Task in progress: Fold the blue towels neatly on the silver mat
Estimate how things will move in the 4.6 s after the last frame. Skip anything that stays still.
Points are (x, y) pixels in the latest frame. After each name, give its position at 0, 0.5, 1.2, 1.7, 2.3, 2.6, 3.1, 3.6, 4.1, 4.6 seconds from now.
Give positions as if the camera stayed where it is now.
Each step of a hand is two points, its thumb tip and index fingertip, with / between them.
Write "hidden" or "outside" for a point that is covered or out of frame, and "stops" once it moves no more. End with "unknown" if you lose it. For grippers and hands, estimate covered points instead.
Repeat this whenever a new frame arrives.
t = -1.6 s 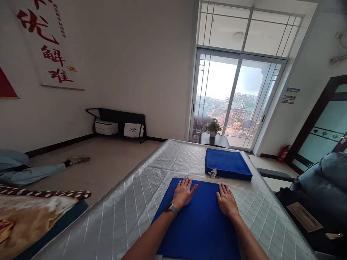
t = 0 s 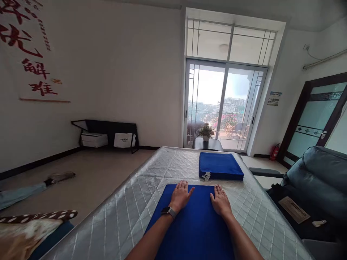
left hand: (194, 189)/(189, 183) (215, 194)/(212, 187) (180, 190)/(175, 183) (180, 189)/(175, 183) (181, 189)/(174, 182) (216, 203)/(214, 192) (191, 207)/(189, 196) (171, 209)/(166, 198) (170, 210)/(166, 198) (216, 237)/(214, 214)
right hand: (212, 194)/(216, 186) (213, 196)/(215, 187) (211, 194)/(216, 186) (213, 199)/(217, 190) (212, 208)/(218, 197) (214, 210)/(216, 198) (212, 208)/(218, 197) (212, 209)/(217, 198) (213, 228)/(220, 214) (215, 232)/(220, 216)

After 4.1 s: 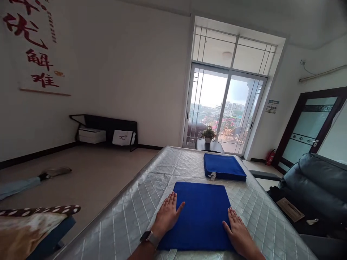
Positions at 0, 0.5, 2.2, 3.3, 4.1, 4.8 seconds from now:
left hand: (183, 205)/(177, 194) (228, 228)/(224, 209) (177, 227)/(176, 209) (222, 198)/(219, 190) (190, 190)/(183, 184) (189, 191)/(182, 184)

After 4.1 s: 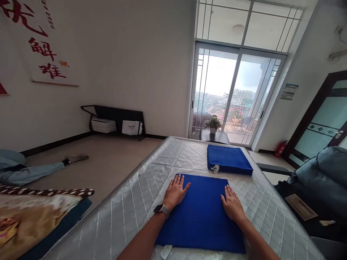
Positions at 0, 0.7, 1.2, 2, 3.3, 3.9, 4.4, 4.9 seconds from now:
left hand: (190, 184)/(184, 176) (190, 184)/(183, 176) (203, 184)/(195, 175) (195, 183)/(190, 175) (187, 183)/(182, 175) (224, 201)/(222, 189) (190, 190)/(184, 180) (185, 188)/(179, 179)
right hand: (222, 196)/(226, 187) (221, 187)/(224, 180) (222, 187)/(225, 180) (222, 188)/(225, 180) (223, 197)/(226, 188) (224, 198)/(225, 188) unknown

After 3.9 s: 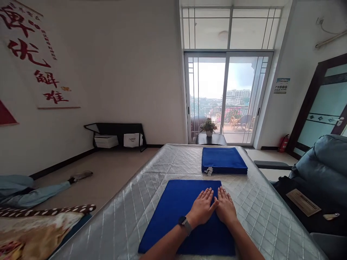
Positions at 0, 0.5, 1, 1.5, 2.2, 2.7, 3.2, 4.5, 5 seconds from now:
left hand: (215, 202)/(214, 191) (181, 195)/(177, 185) (176, 193)/(171, 185) (176, 193)/(171, 185) (174, 193)/(170, 185) (214, 189)/(212, 183) (218, 189)/(217, 182) (178, 185)/(174, 179) (177, 185)/(173, 179)

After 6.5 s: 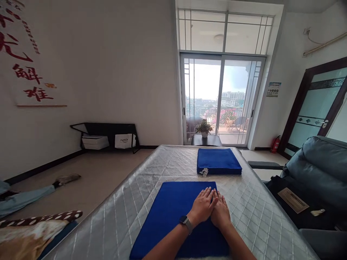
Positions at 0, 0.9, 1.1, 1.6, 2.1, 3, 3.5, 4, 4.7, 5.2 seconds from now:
left hand: (215, 199)/(213, 190) (170, 199)/(166, 189) (171, 198)/(166, 189) (170, 198)/(166, 189) (171, 198)/(166, 189) (209, 211)/(207, 197) (190, 209)/(187, 196) (166, 206)/(164, 195) (167, 210)/(164, 198) (161, 207)/(159, 197)
right hand: (212, 204)/(211, 192) (208, 202)/(212, 191) (208, 202)/(212, 191) (208, 202)/(212, 191) (209, 215)/(214, 203) stops

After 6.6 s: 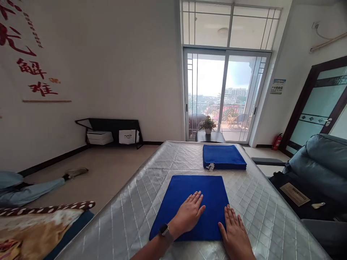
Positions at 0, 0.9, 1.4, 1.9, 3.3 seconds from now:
left hand: (203, 207)/(203, 195) (175, 213)/(172, 198) (177, 217)/(175, 200) (177, 220)/(177, 201) (200, 191)/(196, 181)
right hand: (219, 224)/(224, 209) (220, 224)/(225, 209) (219, 221)/(224, 206) (215, 193)/(218, 184) (217, 193)/(220, 184)

